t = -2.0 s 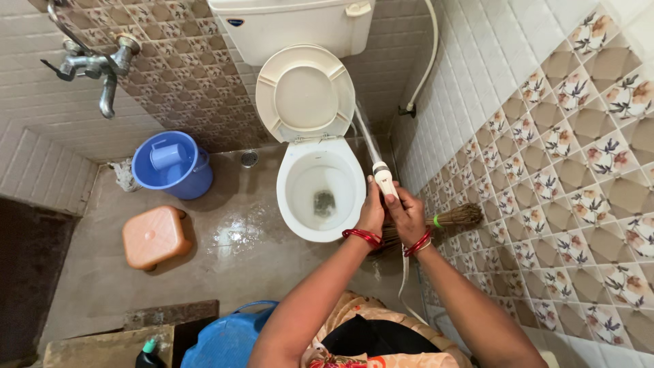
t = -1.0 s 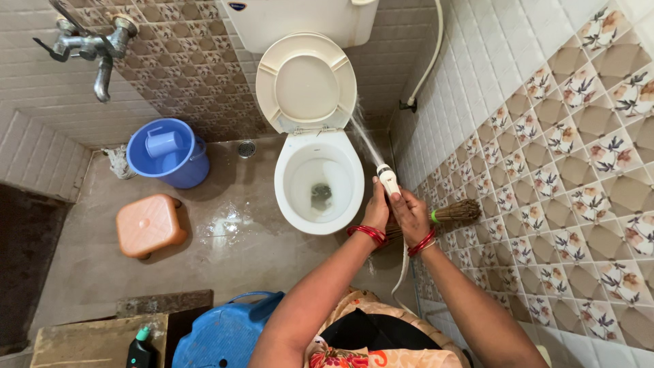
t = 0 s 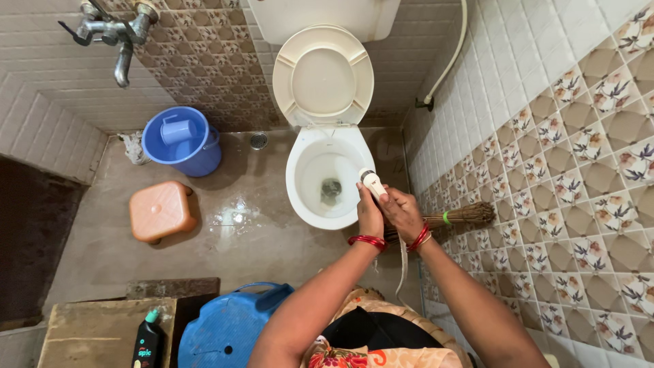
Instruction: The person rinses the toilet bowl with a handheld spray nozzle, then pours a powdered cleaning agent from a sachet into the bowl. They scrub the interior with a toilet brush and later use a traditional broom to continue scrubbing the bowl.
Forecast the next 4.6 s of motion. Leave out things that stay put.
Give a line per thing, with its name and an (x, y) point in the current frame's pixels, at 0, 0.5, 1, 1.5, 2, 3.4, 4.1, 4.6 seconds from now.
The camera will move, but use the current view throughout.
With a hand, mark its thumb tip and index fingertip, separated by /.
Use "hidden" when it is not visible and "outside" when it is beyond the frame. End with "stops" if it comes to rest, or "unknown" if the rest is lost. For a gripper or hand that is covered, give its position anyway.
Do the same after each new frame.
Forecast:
white handheld spray nozzle: (375, 186) (370, 187) (377, 186) (387, 184) (399, 183) (396, 181) (384, 190) (378, 193)
left hand: (357, 186)/(386, 188) (352, 185)/(382, 188) (361, 185)/(390, 190) (371, 182)/(395, 186) (382, 180)/(410, 189) (382, 178)/(404, 189) (368, 185)/(391, 195) (363, 190)/(387, 198)
right hand: (383, 195)/(374, 199) (378, 194)/(371, 201) (383, 196)/(376, 197) (394, 194)/(387, 197) (405, 195)/(397, 195) (405, 191)/(400, 205) (391, 195)/(385, 207) (386, 197)/(381, 211)

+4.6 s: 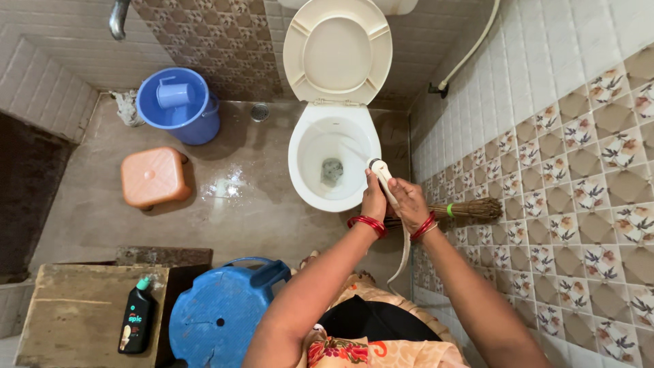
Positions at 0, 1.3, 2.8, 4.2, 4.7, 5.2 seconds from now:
white handheld spray nozzle: (383, 176) (380, 202) (408, 169) (402, 184) (467, 262) (525, 360)
left hand: (367, 171)/(390, 182) (362, 196)/(390, 205) (390, 166)/(415, 168) (386, 172)/(413, 182) (447, 238)/(455, 251) (509, 336)/(509, 343)
right hand: (392, 180)/(385, 194) (385, 194)/(386, 212) (411, 183)/(405, 177) (411, 197)/(402, 191) (439, 270)/(448, 261) (487, 360)/(500, 356)

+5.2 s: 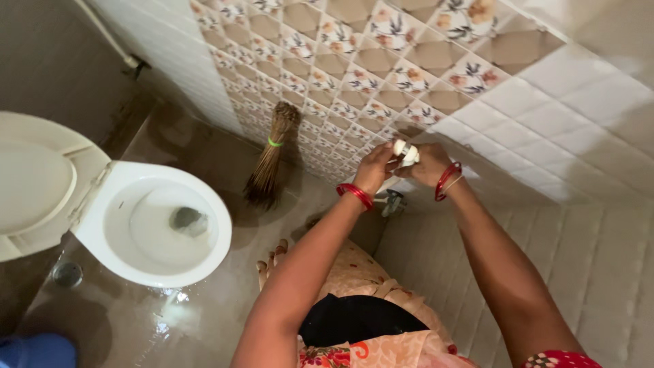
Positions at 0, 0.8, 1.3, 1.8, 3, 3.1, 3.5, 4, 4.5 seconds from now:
white handheld spray nozzle: (405, 155) (428, 164) (423, 158) (423, 158) (423, 158) (423, 158) hidden hidden hidden
left hand: (389, 145)/(397, 145) (414, 150)/(419, 158) (395, 138)/(401, 143) (319, 133)/(337, 130) (59, 260)/(89, 226) (40, 279)/(71, 243) (15, 294)/(47, 258) outside/(12, 274) outside
right hand: (399, 174)/(403, 159) (421, 173)/(427, 160) (446, 147)/(445, 130) (339, 142)/(341, 127) (105, 179)/(125, 181) (92, 177)/(115, 180) (51, 170)/(80, 179) outside/(35, 207) outside

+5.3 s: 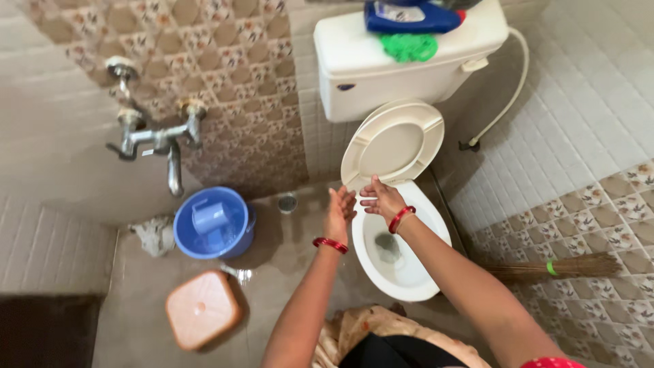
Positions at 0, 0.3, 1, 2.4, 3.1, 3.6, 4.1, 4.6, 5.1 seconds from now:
blue cleaning powder sachet: hidden hidden outside outside outside (36, 128) (139, 148) (268, 182) (330, 193)
left hand: (329, 191)/(345, 186) (359, 168)/(367, 164) (302, 164)/(309, 160) outside outside (35, 120)/(35, 119) (149, 140)/(155, 135) (276, 164)/(280, 165) (340, 177)/(337, 178)
right hand: (375, 176)/(365, 190) (394, 157)/(380, 170) (332, 149)/(327, 159) outside outside (84, 122)/(82, 123) (174, 135)/(174, 121) (286, 168)/(290, 160) (350, 181)/(353, 180)

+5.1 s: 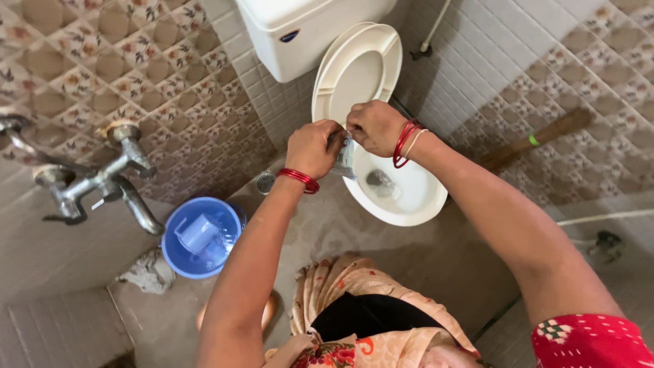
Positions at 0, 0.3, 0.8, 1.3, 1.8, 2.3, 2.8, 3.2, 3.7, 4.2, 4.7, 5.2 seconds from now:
blue cleaning powder sachet: (344, 156) (343, 165) (329, 171) (325, 155) (319, 144) (310, 146) (298, 135) (293, 130) (294, 129) (288, 137) (277, 154) (219, 179)
left hand: (342, 136)/(339, 138) (344, 141)/(344, 140) (329, 131)/(329, 138) (320, 118)/(327, 124) (321, 126)/(326, 130) (315, 127)/(316, 129) (302, 113)/(306, 115) (292, 110)/(298, 110) (288, 114)/(295, 118) (276, 121)/(286, 123) (270, 138)/(277, 140) (207, 167)/(214, 167)
right hand: (352, 136)/(353, 134) (357, 141)/(361, 139) (337, 138)/(341, 134) (325, 136)/(329, 133) (332, 113)/(327, 103) (320, 127)/(316, 121) (301, 116)/(308, 114) (303, 104)/(303, 104) (309, 105)/(309, 106) (313, 110)/(315, 109) (293, 125)/(294, 126) (247, 154)/(242, 156)

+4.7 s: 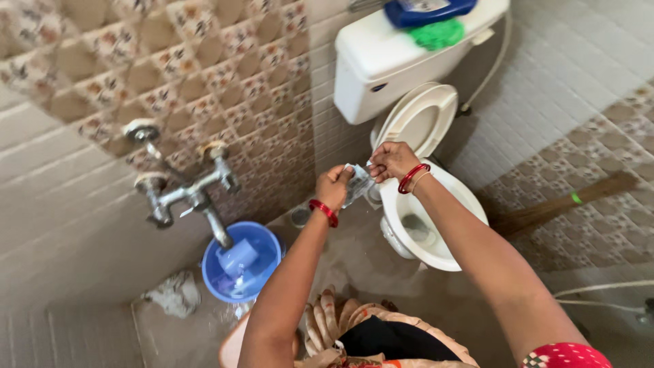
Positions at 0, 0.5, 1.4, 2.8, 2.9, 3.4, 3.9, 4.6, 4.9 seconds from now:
blue cleaning powder sachet: (357, 183) (302, 200) (339, 149) (428, 161) (429, 165) (441, 184) (472, 162) (451, 164) (450, 163)
left hand: (350, 168)/(354, 170) (289, 189)/(293, 189) (328, 138)/(331, 137) (417, 132)/(404, 121) (414, 148)/(392, 142) (437, 165)/(439, 168) (446, 154)/(450, 163) (444, 173)/(443, 174) (437, 174)/(441, 165)
right hand: (373, 159)/(374, 160) (326, 180)/(321, 182) (362, 127)/(361, 125) (446, 172)/(444, 162) (451, 176)/(450, 164) (463, 182)/(459, 174) (494, 171)/(489, 164) (459, 181)/(461, 172) (457, 182)/(456, 171)

